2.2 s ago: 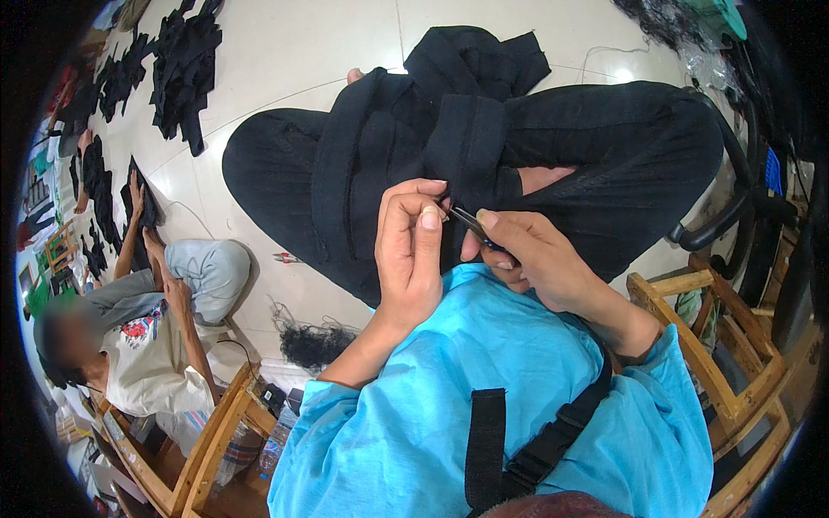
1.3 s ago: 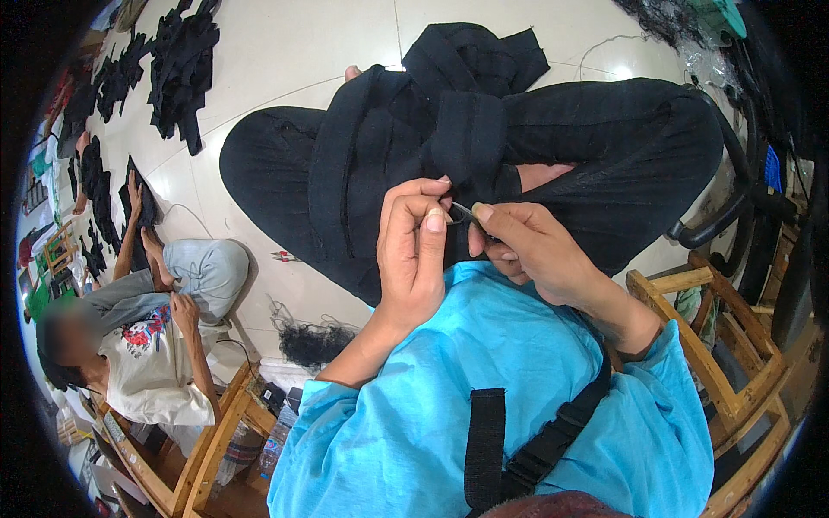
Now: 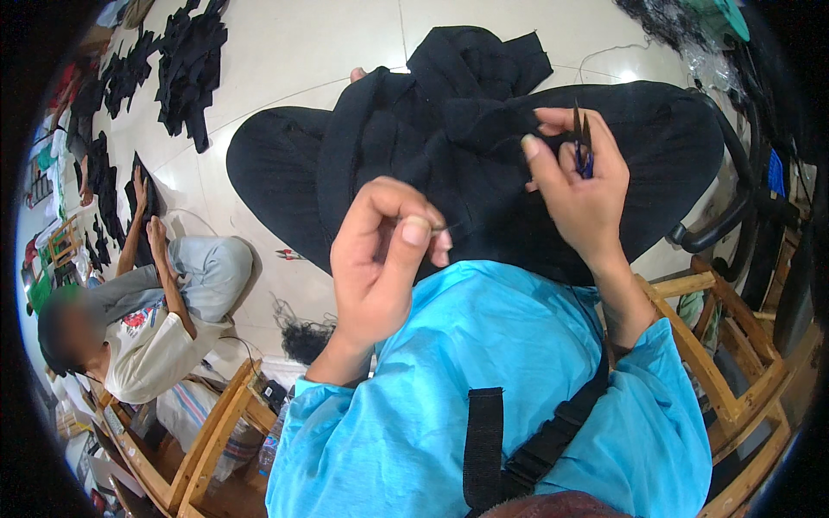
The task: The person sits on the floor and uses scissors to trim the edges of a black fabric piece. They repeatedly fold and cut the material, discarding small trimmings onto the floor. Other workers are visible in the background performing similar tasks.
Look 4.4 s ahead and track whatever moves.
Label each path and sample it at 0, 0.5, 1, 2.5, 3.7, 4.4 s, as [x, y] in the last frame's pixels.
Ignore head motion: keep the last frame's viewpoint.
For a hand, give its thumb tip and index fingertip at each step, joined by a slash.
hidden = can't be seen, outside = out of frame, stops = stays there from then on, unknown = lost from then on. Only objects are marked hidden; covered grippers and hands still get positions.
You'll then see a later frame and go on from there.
black fabric piece: [447, 142] [429, 144] [436, 147] [465, 104] [427, 71] [443, 51]
blue-handled thread snips: [583, 145] [668, 103] [581, 10] [570, 83] hidden outside
left hand: [420, 222]/[428, 219] [353, 104]/[353, 97] [476, 66]/[481, 58] [479, 138]/[481, 121] outside outside
right hand: [523, 152]/[532, 122] [633, 116]/[618, 127] [542, 29]/[537, 7] [587, 112]/[570, 90] unknown

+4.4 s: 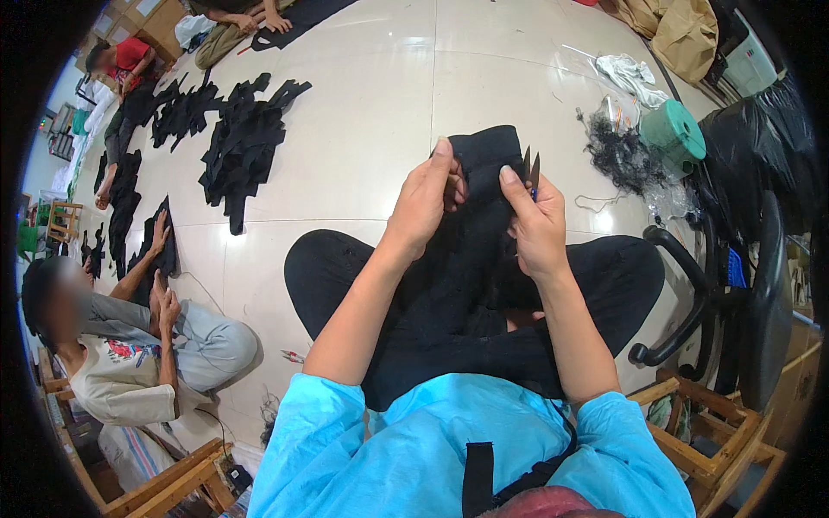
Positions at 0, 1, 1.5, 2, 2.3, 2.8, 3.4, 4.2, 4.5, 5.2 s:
black fabric piece: [473, 227] [470, 231] [467, 209] [472, 209] [475, 211] [485, 212] [460, 190] [466, 187] [468, 189] [463, 183]
blue-handled thread snips: [531, 179] [518, 188] [509, 204] [517, 205] [518, 203] [525, 202] [523, 207] [527, 188] [519, 188] [513, 191]
left hand: [437, 140]/[463, 174] [466, 164]/[477, 176] [462, 161]/[464, 155] [478, 181]/[472, 155] [485, 194]/[480, 164] [476, 196]/[485, 206] [442, 155]/[464, 166] [458, 168]/[467, 167] [460, 167]/[471, 167] [464, 170]/[482, 182]
right hand: [506, 170]/[493, 178] [479, 194]/[499, 168] [491, 204]/[492, 179] [502, 199]/[498, 177] [500, 194]/[501, 178] [505, 197]/[505, 179] [496, 202]/[504, 195] [499, 187]/[504, 184] [497, 190]/[499, 186] [522, 184]/[511, 197]

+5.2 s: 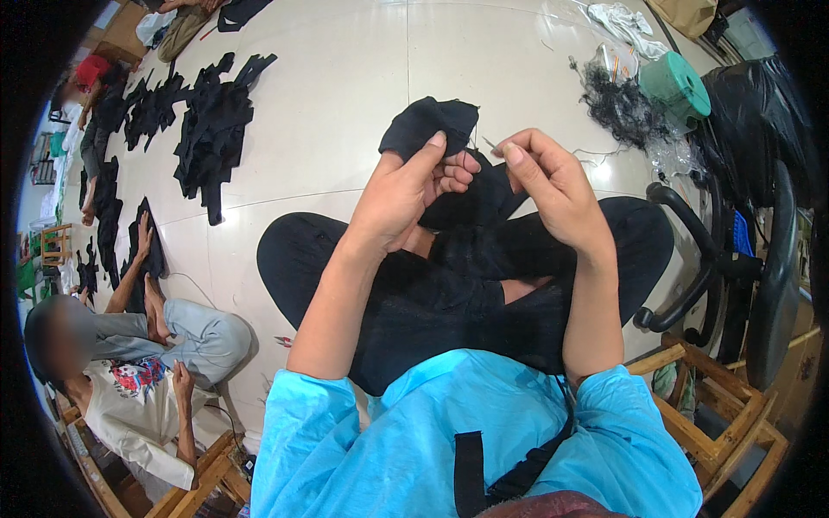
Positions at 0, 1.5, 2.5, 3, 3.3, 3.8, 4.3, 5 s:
black fabric piece: [443, 149] [453, 149] [450, 170] [451, 166] [441, 157] [439, 163] [438, 162] [433, 156]
blue-handled thread snips: [503, 155] [519, 166] [538, 148] [557, 146] [521, 161] [520, 165] [522, 161] [511, 179]
left hand: [443, 134]/[466, 146] [444, 138]/[471, 159] [443, 137]/[447, 133] [454, 150]/[457, 150] [451, 160]/[458, 156] [459, 144]/[449, 146] [456, 156]/[450, 159] [454, 150]/[449, 148]
right hand: [513, 148]/[501, 162] [483, 185]/[476, 149] [504, 164]/[505, 161] [515, 158]/[516, 157] [485, 179]/[488, 159] [489, 170]/[496, 166] [494, 165]/[501, 161] [479, 177]/[490, 172]

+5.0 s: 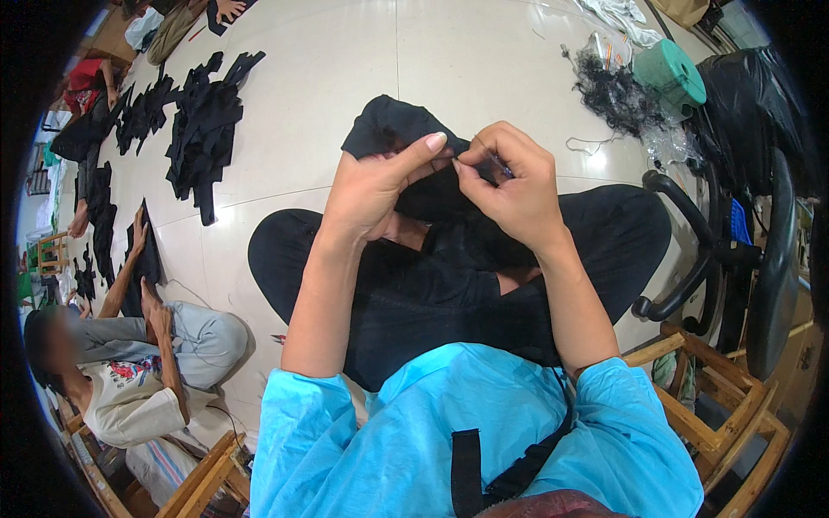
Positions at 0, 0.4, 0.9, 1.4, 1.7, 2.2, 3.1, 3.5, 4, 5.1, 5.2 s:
black fabric piece: [417, 145] [416, 146] [414, 146] [419, 145] [424, 146] [418, 149] [415, 151] [419, 149] [417, 147] [435, 157] [437, 161]
blue-handled thread snips: [499, 166] [499, 166] [480, 160] [504, 157] [503, 137] [483, 173] [466, 172] [477, 176] [480, 172] [579, 115] [614, 116]
left hand: [438, 139]/[433, 137] [444, 147]/[435, 140] [442, 140]/[434, 137] [445, 147]/[438, 139] [452, 153]/[441, 143] [447, 162]/[433, 151] [435, 165]/[435, 152] [443, 169]/[439, 155] [444, 165]/[447, 149] [412, 121]/[428, 124] [405, 113]/[434, 117]
right hand: [466, 165]/[477, 160] [464, 158]/[468, 140] [459, 161]/[469, 149] [463, 156]/[470, 144] [479, 137]/[467, 142] [485, 149]/[468, 174] [473, 161]/[461, 185] [479, 158]/[465, 184] [478, 148]/[465, 176] [541, 115]/[544, 117] [573, 103]/[576, 104]

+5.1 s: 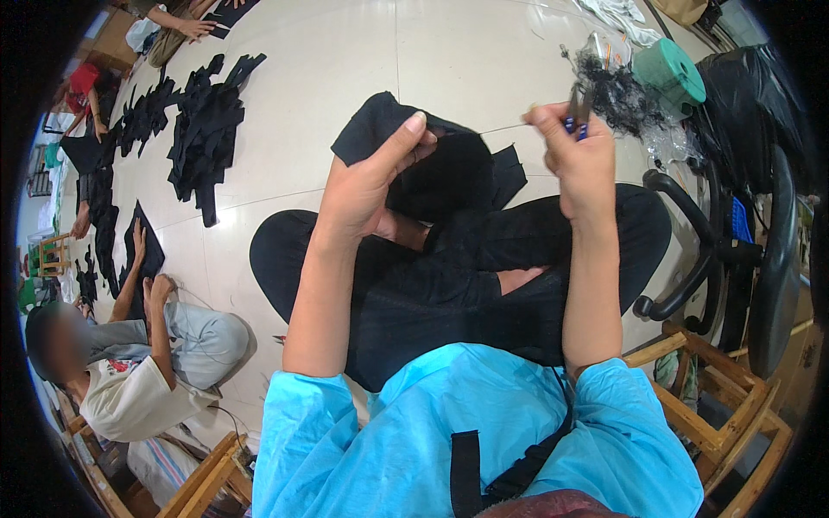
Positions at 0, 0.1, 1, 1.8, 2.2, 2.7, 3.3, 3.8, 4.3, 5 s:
black fabric piece: [434, 158] [436, 162] [440, 172] [463, 172] [440, 278] [439, 289] [444, 248] [432, 228] [447, 259] [432, 215]
blue-handled thread snips: [576, 114] [612, 115] [692, 115] [581, 130] [422, 415] [433, 445] hidden hidden hidden hidden
left hand: [411, 122]/[427, 125] [403, 114]/[433, 118] [411, 113]/[426, 136] [387, 100]/[465, 126] [464, 152]/[473, 182] [445, 150]/[450, 157] [466, 134]/[478, 135] [483, 164]/[487, 133] [447, 210]/[469, 180] [390, 159]/[405, 128]
right hand: [539, 115]/[542, 117] [571, 103]/[574, 103] [679, 110]/[689, 105] [505, 170]/[490, 139] [412, 451]/[396, 441] [449, 466]/[420, 449] [608, 247]/[609, 249] [689, 165]/[692, 153] [506, 208]/[484, 186] [488, 185]/[474, 166]

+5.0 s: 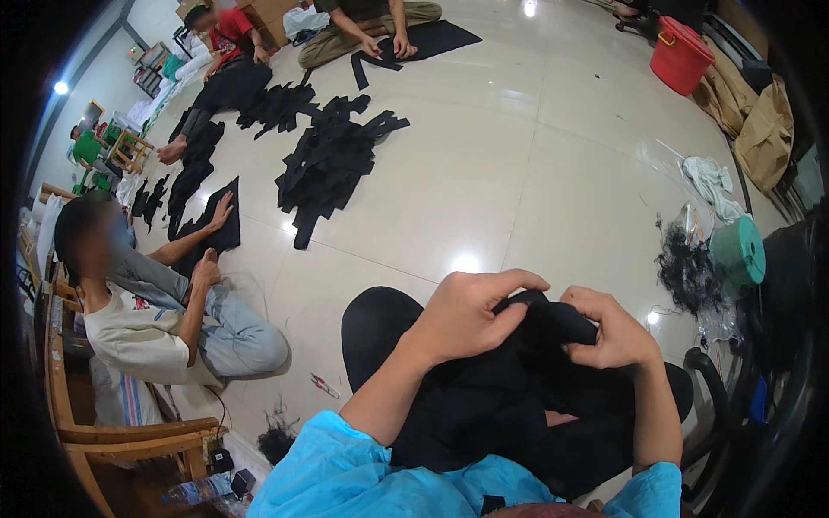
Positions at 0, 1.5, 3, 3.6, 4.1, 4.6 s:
black fabric piece: [525, 356] [531, 326] [531, 338] stops
left hand: [515, 303]/[537, 285] [547, 282]/[550, 283] [554, 286]/[547, 292] [555, 291]/[550, 296] stops
right hand: [572, 345]/[567, 326] [564, 297]/[560, 291] [570, 293]/[561, 297] [566, 298]/[562, 301] [570, 299]/[564, 301] [573, 294]/[566, 298]

